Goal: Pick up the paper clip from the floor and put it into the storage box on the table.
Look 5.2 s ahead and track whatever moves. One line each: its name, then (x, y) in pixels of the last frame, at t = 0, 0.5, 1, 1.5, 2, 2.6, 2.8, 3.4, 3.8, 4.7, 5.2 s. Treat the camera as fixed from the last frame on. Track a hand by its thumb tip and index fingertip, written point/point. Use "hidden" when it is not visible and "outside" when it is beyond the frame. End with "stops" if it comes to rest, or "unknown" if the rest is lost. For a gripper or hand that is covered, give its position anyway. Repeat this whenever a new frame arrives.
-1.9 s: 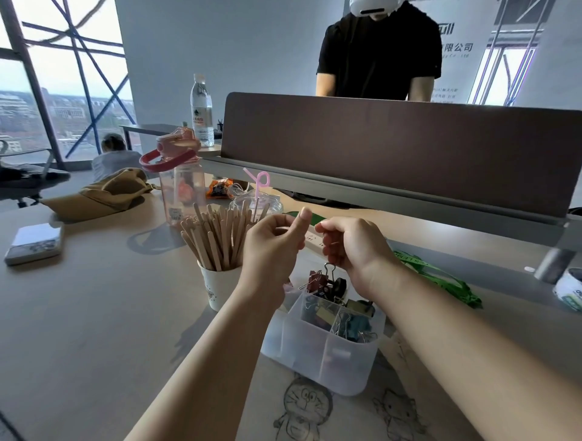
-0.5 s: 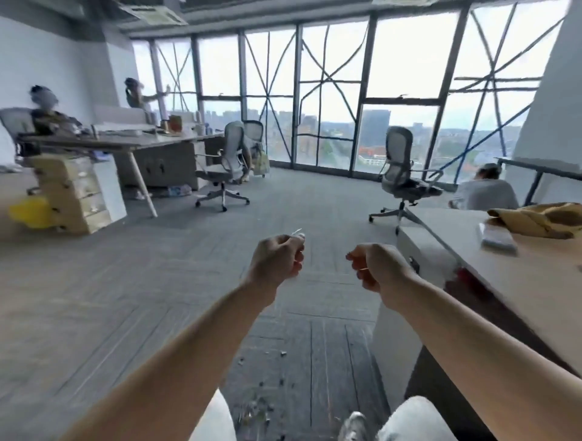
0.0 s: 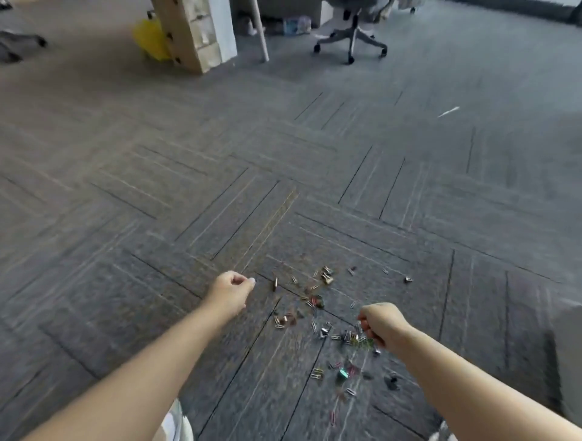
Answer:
bunch of assorted binder clips: (323, 282) (323, 282) (323, 282) (323, 282) (301, 316) (332, 335) (353, 334) (322, 305) (319, 302) outside hidden
bunch of colored paper clips: (356, 338) (356, 338) (356, 338) (356, 338) (356, 338) (347, 335) (365, 341) (349, 343) (338, 344) outside hidden
left hand: (254, 278)/(251, 286) (275, 284)/(269, 274) (296, 286)/(293, 273) (303, 300)/(305, 294) (298, 318)/(291, 300) (329, 329)/(328, 318) (348, 351)/(349, 328) (332, 303)/(324, 310) (323, 292)/(321, 301) outside unknown
right hand: (364, 320)/(362, 322) (324, 280)/(328, 272) (299, 310)/(301, 293) (338, 272)/(347, 264) (301, 326)/(305, 307) (338, 324)/(338, 321) (365, 321)/(371, 314) (341, 339)/(344, 328) (338, 343)/(341, 338) outside unknown

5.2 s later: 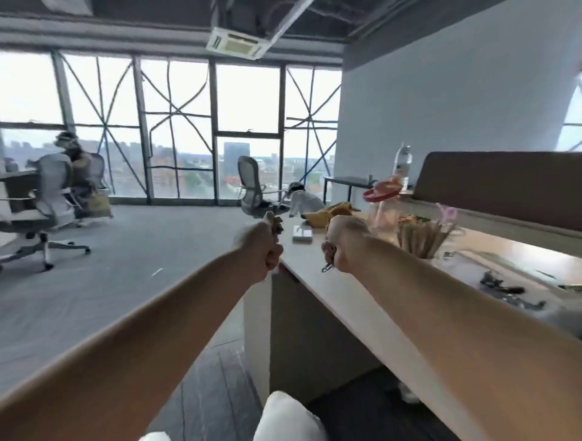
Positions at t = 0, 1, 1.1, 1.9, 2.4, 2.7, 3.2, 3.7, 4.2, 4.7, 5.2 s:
bunch of assorted binder clips: (276, 225) (472, 229) (490, 229) (507, 255) (508, 263) (513, 275) (506, 282) (506, 282) (506, 282) hidden hidden
bunch of colored paper clips: (327, 262) (541, 257) (531, 257) (494, 260) (473, 261) hidden hidden hidden hidden hidden hidden
right hand: (334, 231)/(325, 230) (549, 241)/(536, 247) (541, 240)/(521, 245) (507, 237)/(496, 246) (501, 244)/(490, 237) (513, 237)/(498, 233) (511, 235)/(495, 235) (462, 215)/(447, 218) (303, 229)/(294, 235) (258, 378)/(257, 384) outside

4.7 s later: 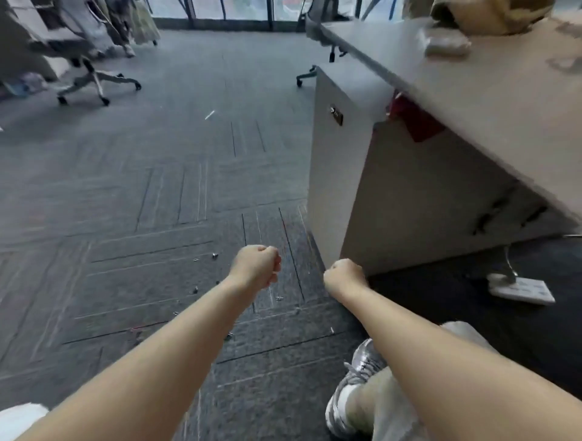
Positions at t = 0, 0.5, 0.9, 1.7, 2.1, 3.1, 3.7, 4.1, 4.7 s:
large turquoise binder clip: hidden (181, 343) (181, 343) (181, 343) (181, 343) hidden hidden hidden (148, 416)
left hand: (273, 257)/(279, 263) (268, 324)/(270, 331) (268, 337)/(271, 347) (235, 328)/(239, 334) (202, 328)/(206, 329) (113, 398)/(112, 399) (149, 370)/(157, 370) (153, 378)/(159, 374) (142, 389)/(146, 395)
right hand: (330, 274)/(327, 278) (329, 328)/(344, 328) (327, 329)/(330, 331) (275, 299)/(281, 298) (222, 312)/(224, 319) (160, 362)/(172, 340) (156, 353)/(153, 355) (118, 384)/(121, 384) (193, 356)/(195, 353)

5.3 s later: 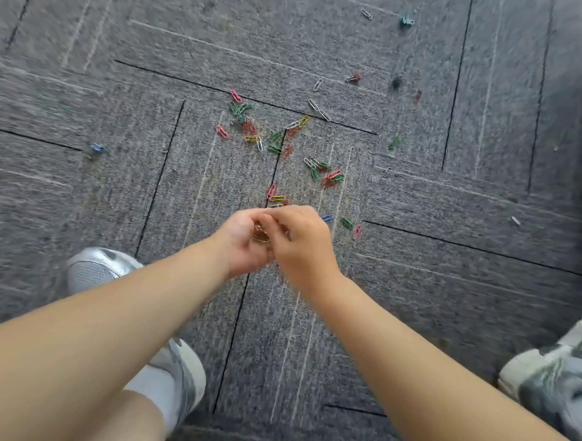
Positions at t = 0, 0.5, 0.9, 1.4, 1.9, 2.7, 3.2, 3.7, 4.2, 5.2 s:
large turquoise binder clip: (247, 245) (248, 248) (264, 253) (266, 251) (254, 248) (250, 245) (226, 245) (247, 239) (245, 232) (251, 216)
black binder clip: hidden (247, 235) (263, 237) (262, 237) (259, 236) hidden hidden hidden hidden hidden
handful of colored paper clips: hidden hidden hidden hidden (253, 233) (247, 234) (222, 233) (244, 228) (242, 223) (246, 204)
pink paper clip: (356, 233) (311, 249) (319, 245) (257, 250) hidden hidden hidden hidden hidden hidden
blue paper clip: (326, 219) (326, 219) (326, 219) (326, 219) (240, 240) hidden hidden hidden hidden hidden
yellow paper clip: (278, 197) (278, 197) (278, 197) (278, 197) (278, 197) (278, 197) (280, 201) (281, 205) (283, 209) (288, 207)
left hand: (278, 215)/(291, 217) (252, 222)/(254, 227) (270, 225)/(284, 233) (272, 226)/(280, 231) (258, 221)/(268, 226) (256, 217)/(260, 225) (228, 216)/(234, 222) (250, 210)/(258, 215) (246, 206)/(260, 209) (248, 187)/(263, 190)
right hand: (265, 215)/(262, 216) (299, 251)/(316, 223) (329, 256)/(326, 254) (310, 219)/(302, 227) (269, 231)/(267, 233) (282, 207)/(278, 202) (297, 223)/(287, 219) (259, 205)/(261, 213) (293, 211)/(290, 211) (303, 181)/(301, 183)

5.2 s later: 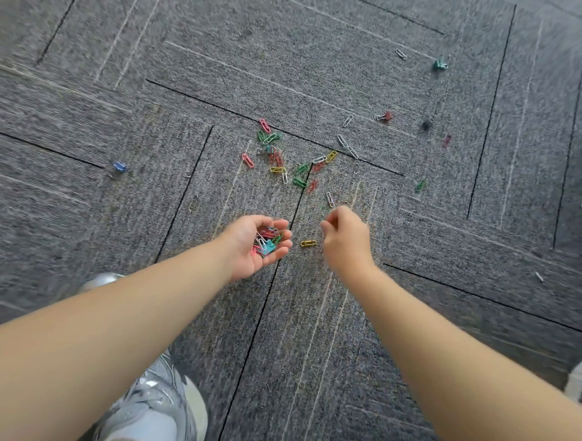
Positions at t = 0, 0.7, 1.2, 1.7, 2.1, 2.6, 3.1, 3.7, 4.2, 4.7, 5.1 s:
large turquoise binder clip: (268, 247) (250, 258) (257, 261) (242, 255) (243, 263) (258, 263) hidden hidden hidden hidden hidden
handful of colored paper clips: (267, 240) (248, 250) (257, 253) (240, 248) (241, 255) (255, 255) (221, 257) (210, 257) (252, 254) (263, 246) (255, 249)
yellow paper clip: (308, 243) (308, 243) (308, 243) (308, 243) (302, 250) (263, 262) (216, 277) (207, 277) (248, 276) (261, 265) (252, 268)
red paper clip: hidden (269, 293) (269, 293) (269, 293) (269, 293) (269, 293) (264, 289) (271, 277) hidden hidden hidden
cluster of red and green paper clips: hidden (341, 217) (262, 245) hidden hidden hidden hidden hidden hidden hidden hidden
left hand: (270, 222)/(286, 227) (256, 231)/(265, 238) (263, 234)/(275, 239) (246, 227)/(257, 234) (247, 236)/(258, 243) (266, 234)/(277, 240) (229, 239)/(232, 244) (218, 237)/(229, 243) (259, 234)/(271, 242) (268, 227)/(284, 232) (260, 230)/(277, 236)
right hand: (327, 220)/(325, 223) (321, 219)/(340, 216) (268, 229)/(270, 232) (314, 222)/(324, 199) (318, 264)/(312, 260) (267, 253)/(261, 242) (273, 289)/(268, 282) (289, 288)/(276, 276) (311, 234)/(319, 232) (317, 244)/(321, 235) (333, 248)/(333, 242)

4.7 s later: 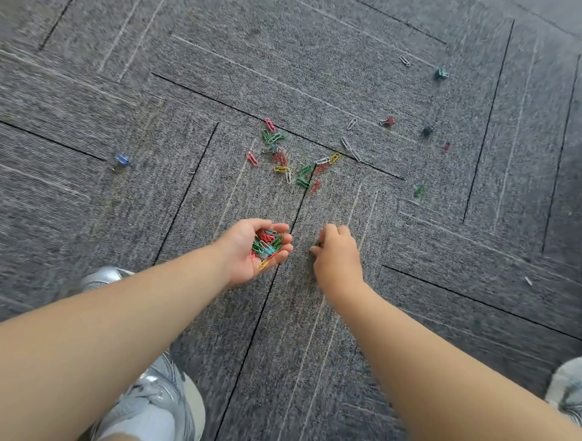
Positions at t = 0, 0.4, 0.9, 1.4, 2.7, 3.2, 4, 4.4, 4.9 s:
small blue binder clip: (122, 160) (122, 160) (122, 160) (122, 160) (139, 190) (179, 199) (245, 214) (244, 208) (241, 200)
handful of colored paper clips: (266, 245) (258, 247) (249, 246) (151, 241) (104, 219) (152, 203) (255, 208) (253, 202) (243, 200)
yellow paper clip: (264, 264) (255, 266) (253, 261) (156, 260) hidden hidden (258, 228) (255, 221) hidden
left hand: (272, 226)/(288, 231) (264, 228)/(280, 235) (263, 225)/(272, 228) (159, 217)/(164, 222) (106, 196)/(107, 195) (151, 180)/(160, 174) (259, 187)/(268, 189) (257, 183)/(268, 185) (255, 177)/(262, 176)
right hand: (319, 244)/(322, 235) (334, 248)/(334, 243) (256, 232)/(249, 232) (191, 204)/(190, 191) (138, 184)/(141, 188) (126, 203)/(124, 183) (281, 183)/(292, 157) (325, 185)/(318, 185) (247, 180)/(243, 185)

